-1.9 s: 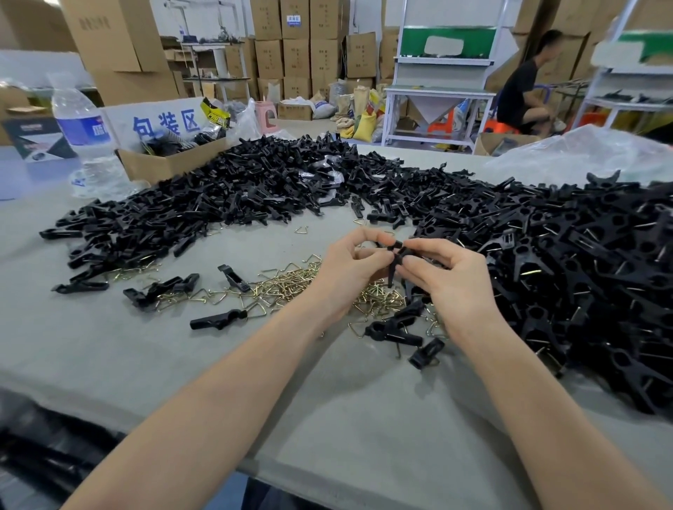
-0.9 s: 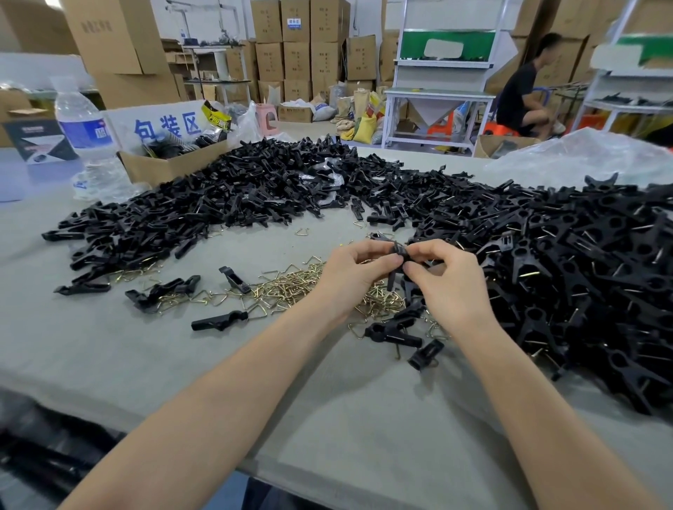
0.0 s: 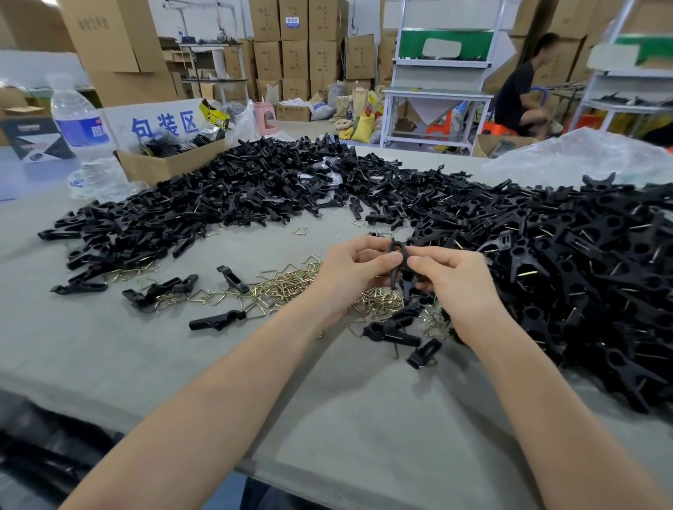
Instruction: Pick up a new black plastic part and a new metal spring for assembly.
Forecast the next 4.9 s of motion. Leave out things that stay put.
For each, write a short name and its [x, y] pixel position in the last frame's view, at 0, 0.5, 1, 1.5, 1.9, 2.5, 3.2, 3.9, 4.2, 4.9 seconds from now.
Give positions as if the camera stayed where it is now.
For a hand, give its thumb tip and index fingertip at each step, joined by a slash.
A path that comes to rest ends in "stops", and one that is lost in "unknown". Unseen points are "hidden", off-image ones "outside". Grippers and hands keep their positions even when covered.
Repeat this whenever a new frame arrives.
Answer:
black plastic clip: [400, 261] [390, 259] [361, 233] [368, 231] [381, 237] [386, 244] [388, 241] [399, 250] [402, 253] [404, 262]
brass wire spring: hidden hidden hidden [393, 266] [412, 255] [401, 272] [424, 251] [415, 249] [418, 252] [418, 259]
left hand: [399, 258]/[398, 248] [381, 247]/[375, 244] [358, 227]/[349, 227] [366, 239]/[360, 229] [376, 246]/[370, 236] [385, 250]/[373, 247] [389, 253]/[380, 238] [394, 264]/[389, 247] [396, 265]/[392, 248] [399, 270]/[396, 253]
right hand: [406, 258]/[400, 244] [418, 251]/[407, 245] [371, 303]/[372, 301] [395, 269]/[397, 267] [414, 268]/[414, 251] [400, 271]/[400, 259] [436, 254]/[432, 252] [420, 255]/[417, 254] [425, 254]/[422, 256] [419, 257]/[419, 262]

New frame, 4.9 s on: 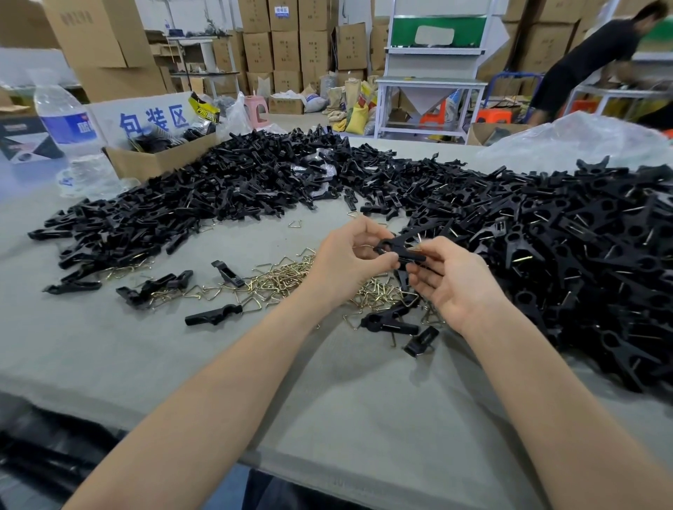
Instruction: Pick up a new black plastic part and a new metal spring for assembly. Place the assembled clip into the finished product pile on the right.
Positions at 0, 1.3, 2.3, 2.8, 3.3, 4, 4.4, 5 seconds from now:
black plastic clip half: [227, 273] [227, 273] [227, 273] [270, 262] [331, 246] [400, 250] [393, 245] [405, 246]
black plastic clip half: [180, 281] [180, 281] [180, 281] [180, 281] [180, 281] [180, 281] [172, 245] [381, 220]
left hand: [394, 259]/[391, 242] [399, 263]/[405, 242] [408, 267]/[407, 238] [265, 260]/[258, 248] [341, 216]/[355, 198] [239, 259]/[248, 244] [180, 247]/[178, 247] [372, 237]/[368, 233]
right hand: [415, 245]/[415, 250] [401, 240]/[381, 247] [393, 248]/[380, 254] [502, 234]/[524, 187] [362, 265]/[367, 231] [402, 252]/[392, 235] [405, 256]/[394, 244] [408, 247]/[402, 233]

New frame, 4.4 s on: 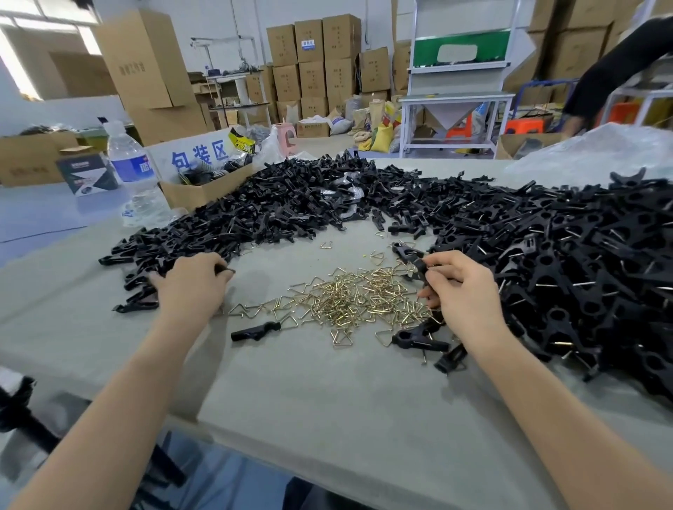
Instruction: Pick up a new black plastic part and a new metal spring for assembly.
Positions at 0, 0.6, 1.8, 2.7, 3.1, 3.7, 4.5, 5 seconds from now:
black plastic clip half: [421, 267] [432, 267] [431, 273] [428, 284] [429, 283] [437, 285] [433, 289] [381, 242]
black plastic clip half: [221, 269] [408, 243] [416, 274] [415, 293] [420, 294] [424, 295] [425, 302] [369, 238]
left hand: [226, 270]/[224, 270] [400, 258]/[397, 254] [410, 265]/[420, 263] [417, 284]/[430, 264] [421, 294]/[430, 264] [417, 291]/[432, 265] [422, 298]/[435, 278] [382, 251]/[376, 233]
right hand: [434, 275]/[422, 264] [436, 267]/[430, 253] [432, 267]/[422, 259] [422, 275]/[417, 271] [422, 275]/[422, 273] [428, 276]/[427, 273] [424, 283]/[417, 277] [396, 308]/[401, 306]

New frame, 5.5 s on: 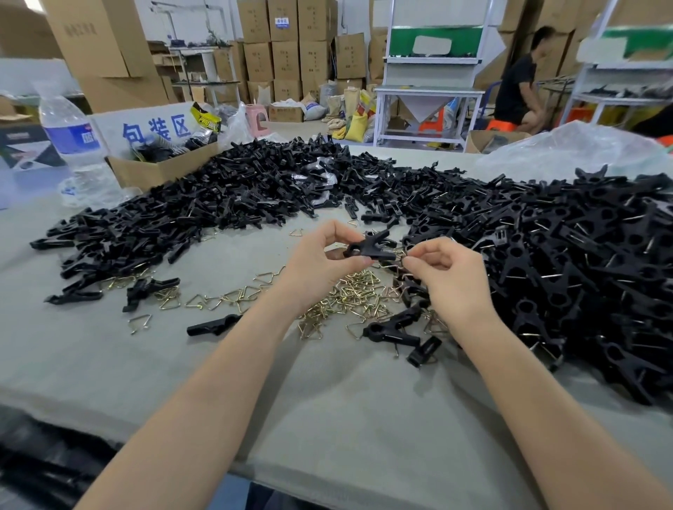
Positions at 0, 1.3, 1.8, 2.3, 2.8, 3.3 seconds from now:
black plastic clip half: [372, 252] [391, 272] [391, 270] [399, 266] [393, 261] [391, 243]
black plastic clip half: [371, 241] [389, 262] [389, 259] [394, 255] [392, 254] [394, 234]
brass wire spring: [401, 256] [400, 260] [399, 258] [410, 261] [402, 262] [396, 238]
left hand: [369, 265]/[360, 244] [388, 281]/[381, 263] [391, 278]/[383, 261] [395, 275]/[388, 257] [400, 275]/[406, 247] [396, 257]/[403, 242]
right hand: [401, 260]/[406, 255] [407, 253]/[410, 254] [403, 251]/[410, 266] [408, 243]/[387, 264] [400, 238]/[370, 254] [399, 233]/[367, 247]

